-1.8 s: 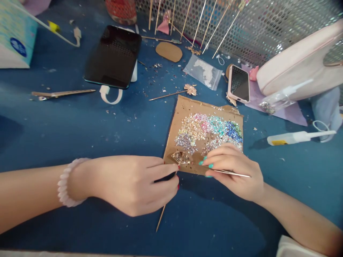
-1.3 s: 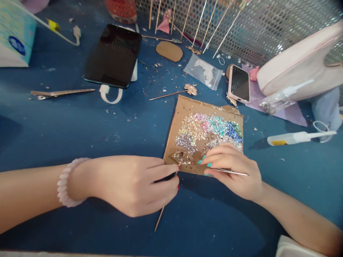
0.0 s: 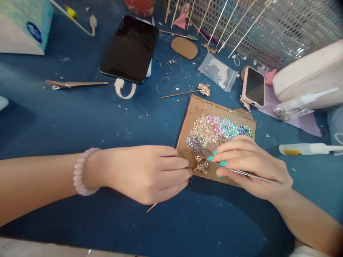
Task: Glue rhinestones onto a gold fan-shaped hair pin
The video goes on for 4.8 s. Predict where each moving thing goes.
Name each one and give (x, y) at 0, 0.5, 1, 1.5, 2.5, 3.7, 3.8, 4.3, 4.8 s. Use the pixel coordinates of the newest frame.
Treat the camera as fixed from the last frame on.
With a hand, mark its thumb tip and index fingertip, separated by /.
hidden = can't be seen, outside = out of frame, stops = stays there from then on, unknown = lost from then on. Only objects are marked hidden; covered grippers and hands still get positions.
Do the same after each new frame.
gold fan-shaped hair pin: (199, 164) (200, 163) (199, 166) (197, 169) (199, 171) (198, 170) stops
metal tweezers: (242, 172) (240, 171) (237, 168) (231, 170) (228, 171) (230, 170) (237, 166) (248, 140) (245, 139)
right hand: (217, 170)/(222, 172) (215, 169)/(219, 171) (213, 168)/(218, 169) (208, 171)/(214, 170) (206, 173)/(210, 172) (208, 171)/(211, 171) (211, 168)/(215, 167) (228, 138)/(231, 136) (230, 139)/(231, 138)

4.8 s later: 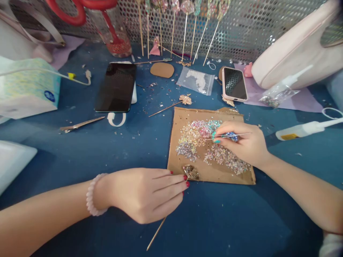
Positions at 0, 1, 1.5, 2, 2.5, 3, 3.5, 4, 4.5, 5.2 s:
metal tweezers: (228, 136) (228, 128) (225, 129) (225, 128) (225, 128) (224, 128) (224, 127) (225, 128) (226, 129) (228, 129)
right hand: (215, 139)/(215, 138) (216, 129)/(217, 130) (215, 129)/(214, 131) (213, 129)/(214, 130) (214, 130)/(214, 130) (214, 129)/(213, 129) (213, 129)/(213, 130) (214, 130)/(214, 130) (215, 131)/(215, 130) (216, 132)/(216, 130)

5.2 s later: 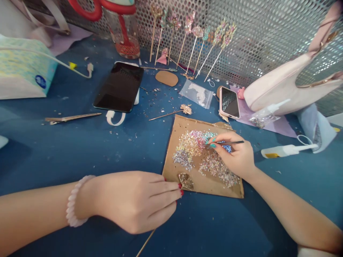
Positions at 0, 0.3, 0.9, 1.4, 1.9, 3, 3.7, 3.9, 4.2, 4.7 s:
metal tweezers: (224, 143) (223, 145) (224, 145) (222, 146) (223, 149) (215, 179) stops
right hand: (213, 144)/(213, 143) (211, 145)/(211, 144) (212, 145)/(211, 144) (212, 146)/(210, 146) (212, 150)/(211, 150) (205, 178)/(203, 180) stops

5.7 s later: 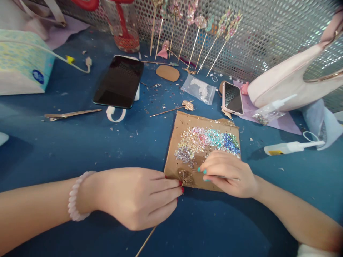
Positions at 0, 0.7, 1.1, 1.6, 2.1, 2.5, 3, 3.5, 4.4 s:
metal tweezers: (215, 176) (225, 153) (225, 142) (228, 144) (227, 143) (227, 143) (226, 138) stops
right hand: (205, 177)/(204, 177) (214, 153)/(213, 156) (216, 141)/(215, 142) (217, 143)/(215, 143) (217, 141)/(215, 141) (217, 142)/(215, 141) (217, 138)/(216, 138) (216, 138)/(215, 139) (217, 138)/(215, 140)

